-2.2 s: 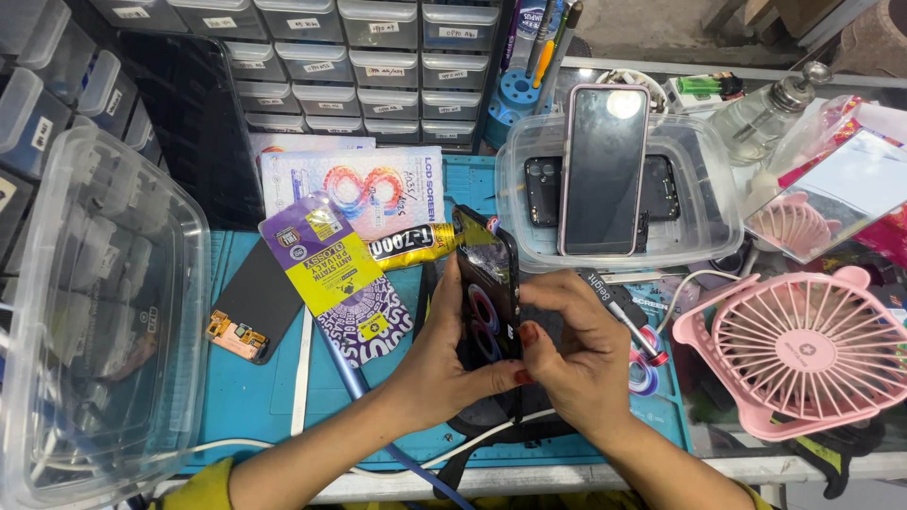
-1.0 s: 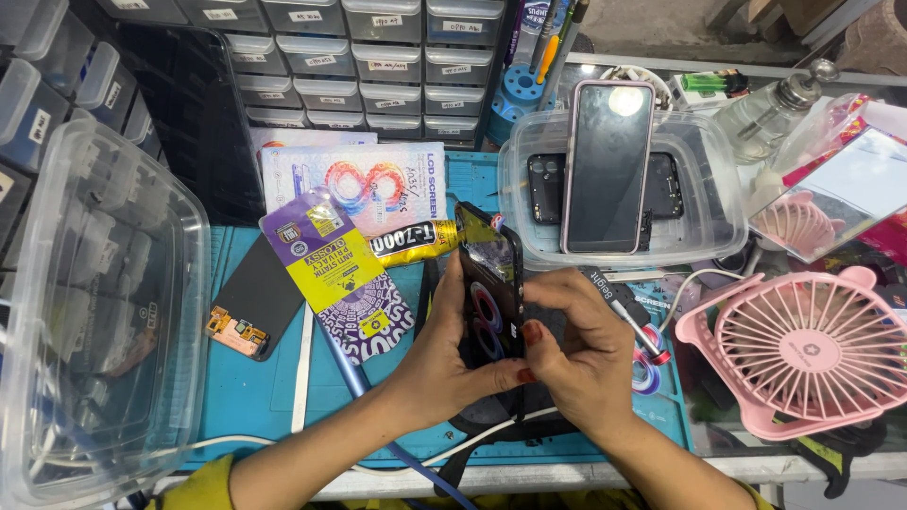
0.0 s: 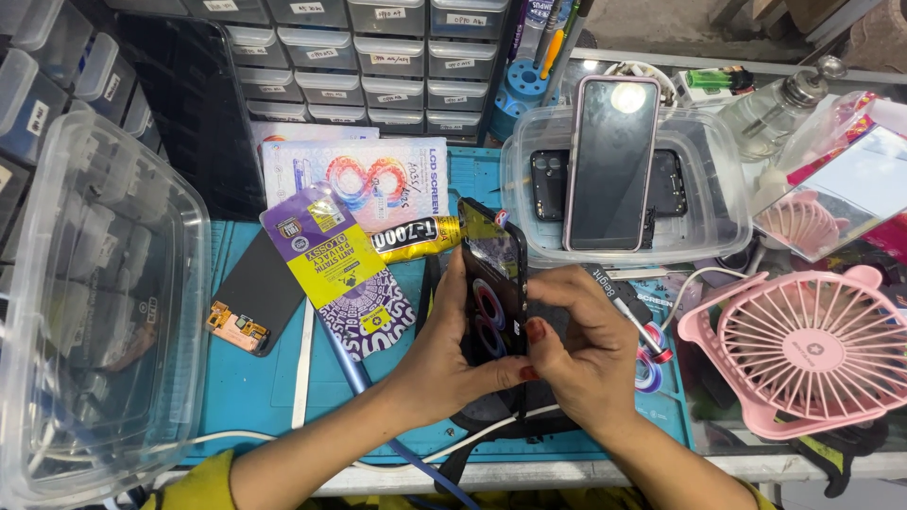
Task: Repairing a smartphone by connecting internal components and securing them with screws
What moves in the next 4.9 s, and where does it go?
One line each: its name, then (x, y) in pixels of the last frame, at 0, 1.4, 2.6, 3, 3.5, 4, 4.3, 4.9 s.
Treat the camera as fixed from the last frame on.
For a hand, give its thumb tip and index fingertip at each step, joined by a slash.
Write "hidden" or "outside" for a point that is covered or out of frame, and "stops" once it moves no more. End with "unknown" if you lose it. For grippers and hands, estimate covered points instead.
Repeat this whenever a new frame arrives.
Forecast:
opened smartphone with exposed battery: (496, 305) (485, 328) (511, 337) (510, 334) (506, 335) (489, 346) stops
smartphone in pink case: (611, 163) (611, 163) (611, 163) (611, 163) (611, 163) (618, 147) (579, 90) (427, 96)
left hand: (529, 360)/(472, 239) (340, 227)/(461, 222) (443, 305)/(470, 271) (438, 302)/(464, 271) (441, 303)/(462, 274) (448, 283)/(449, 253) (434, 266)/(411, 209) (431, 259)/(390, 206)
right hand: (533, 318)/(523, 290) (586, 318)/(556, 280) (626, 334)/(586, 313) (595, 314)/(588, 310) (645, 309)/(700, 346) (567, 190)/(688, 72) (478, 132)/(720, 45) (371, 172)/(484, 51)

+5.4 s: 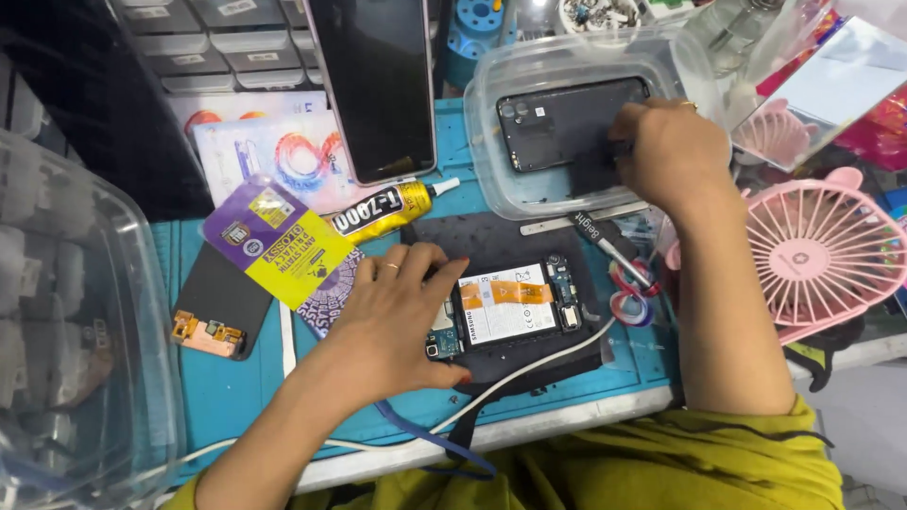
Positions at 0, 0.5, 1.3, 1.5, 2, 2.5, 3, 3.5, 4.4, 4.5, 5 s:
opened smartphone with exposed battery: (496, 307) (517, 289) (493, 285) (495, 282) (494, 285) (480, 292) (487, 293) stops
black motherboard cover plate: (595, 170) (595, 172) (439, 279) (444, 280) (456, 278) (437, 297) (444, 298) stops
left hand: (469, 380)/(460, 259) (484, 343)/(487, 224) (398, 275)/(403, 266) (412, 289)/(406, 267) (414, 296)/(407, 268) (426, 283)/(415, 261) (440, 282)/(435, 251) (446, 319)/(436, 253) (449, 322)/(433, 259) stops
right hand: (626, 163)/(614, 140) (624, 168)/(620, 148) (459, 312)/(442, 300) (462, 306)/(449, 292) (472, 302)/(456, 280) (461, 332)/(448, 270) (471, 331)/(450, 258) (466, 328)/(451, 262) (470, 319)/(449, 262) (469, 322)/(451, 258) (512, 289)/(475, 247)

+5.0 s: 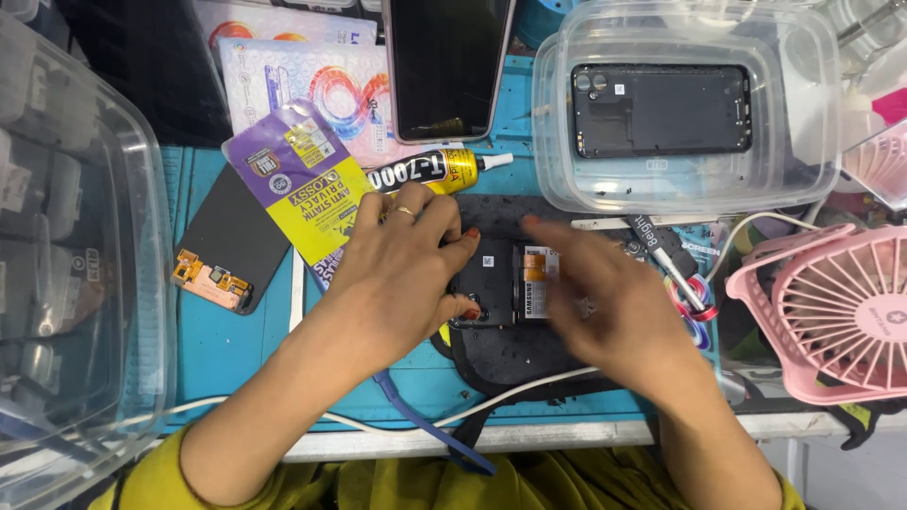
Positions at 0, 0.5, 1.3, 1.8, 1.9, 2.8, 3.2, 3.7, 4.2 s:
opened smartphone with exposed battery: (536, 283) (529, 286) (540, 277) (558, 279) (559, 279) (527, 275) stops
black motherboard cover plate: (483, 280) (486, 279) (498, 282) (499, 275) (498, 275) (462, 269) stops
small black speaker cover: (673, 251) (673, 251) (673, 251) (673, 251) (678, 247) (727, 276) (619, 283) (625, 289) (684, 315)
left hand: (476, 309)/(471, 236) (477, 308)/(471, 236) (505, 315)/(501, 225) (510, 309)/(488, 244) (512, 312)/(489, 245) (467, 324)/(478, 208) stops
right hand: (559, 286)/(528, 231) (541, 265)/(510, 239) (535, 281)/(516, 241) (727, 261)/(727, 237) (693, 252)/(688, 240) (748, 279)/(752, 260) (641, 294)/(600, 265) (618, 326)/(622, 248) (646, 293)/(653, 293)

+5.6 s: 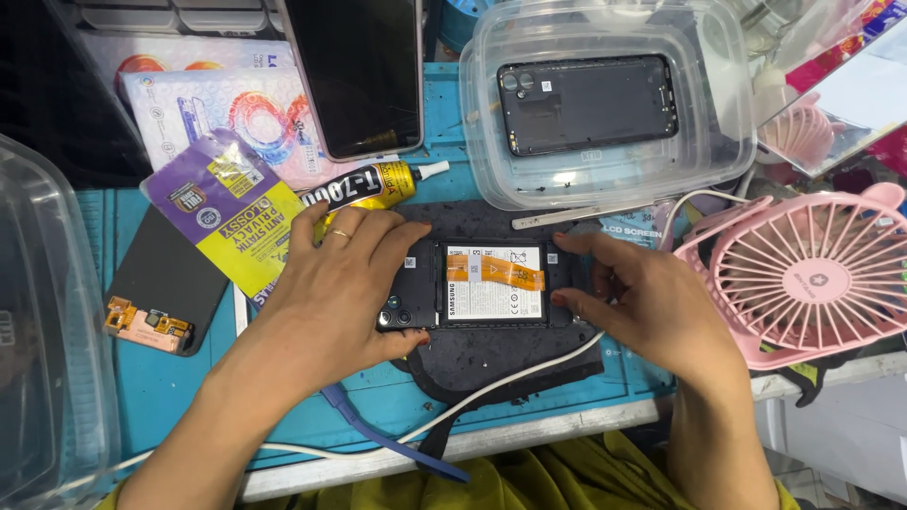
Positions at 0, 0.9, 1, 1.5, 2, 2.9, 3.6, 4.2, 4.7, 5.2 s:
opened smartphone with exposed battery: (478, 283) (478, 283) (479, 284) (478, 285) (476, 286) (478, 286) (481, 285) (505, 289) stops
black motherboard cover plate: (412, 285) (412, 285) (413, 287) (412, 286) (410, 287) (413, 287) (416, 289) (448, 303) (443, 305) (441, 300)
small black speaker cover: (560, 283) (559, 283) (559, 283) (558, 283) (558, 284) (561, 281) (562, 280) (585, 268) stops
silver screwdriver with red cap: hidden (591, 230) (592, 229) hidden hidden hidden (619, 256) stops
left hand: (423, 341)/(420, 226) (425, 343)/(422, 229) (424, 344)/(422, 228) (422, 344)/(422, 228) (425, 343)/(421, 229) (427, 342)/(422, 233) (431, 345)/(422, 234) (469, 359)/(446, 235) (449, 319)/(448, 242) (451, 319)/(448, 248)
right hand: (558, 299)/(560, 246) (599, 231)/(602, 227) (608, 237)/(610, 217) (554, 303)/(547, 242) (557, 323)/(546, 239) (571, 318)/(564, 259) (707, 297)/(720, 244) (599, 305)/(581, 272) (617, 300)/(584, 268) (634, 282)/(645, 266)

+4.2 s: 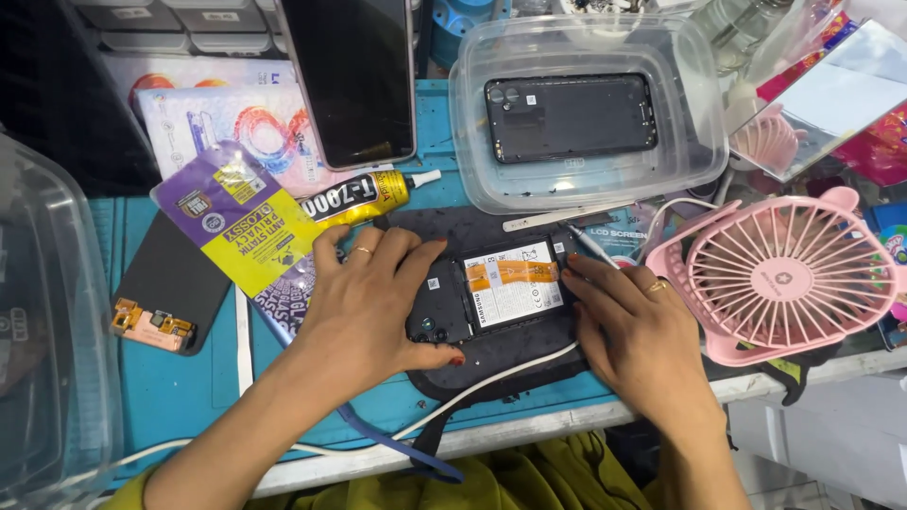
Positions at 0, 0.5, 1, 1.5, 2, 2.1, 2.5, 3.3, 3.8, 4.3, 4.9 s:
silver screwdriver with red cap: (595, 249) (595, 249) (594, 260) (668, 301) (723, 136) (678, 124) (644, 132) (493, 233) (491, 235) (489, 239) (483, 249)
left hand: (460, 359)/(437, 240) (439, 318)/(438, 246) (442, 320)/(438, 252) (463, 333)/(434, 256) (466, 337)/(439, 256) (467, 341)/(439, 258) (461, 321)/(434, 257) (441, 302)/(421, 269) (442, 303)/(421, 268) (443, 302)/(419, 268) (442, 303)/(424, 260)
right hand: (582, 303)/(564, 272) (599, 298)/(567, 269) (617, 284)/(627, 269) (728, 312)/(731, 303) (728, 106)/(777, 114) (673, 89)/(753, 84) (625, 122)/(673, 114) (523, 202)/(563, 192) (525, 202)/(566, 195) (523, 206)/(565, 199) (519, 218)/(566, 212)

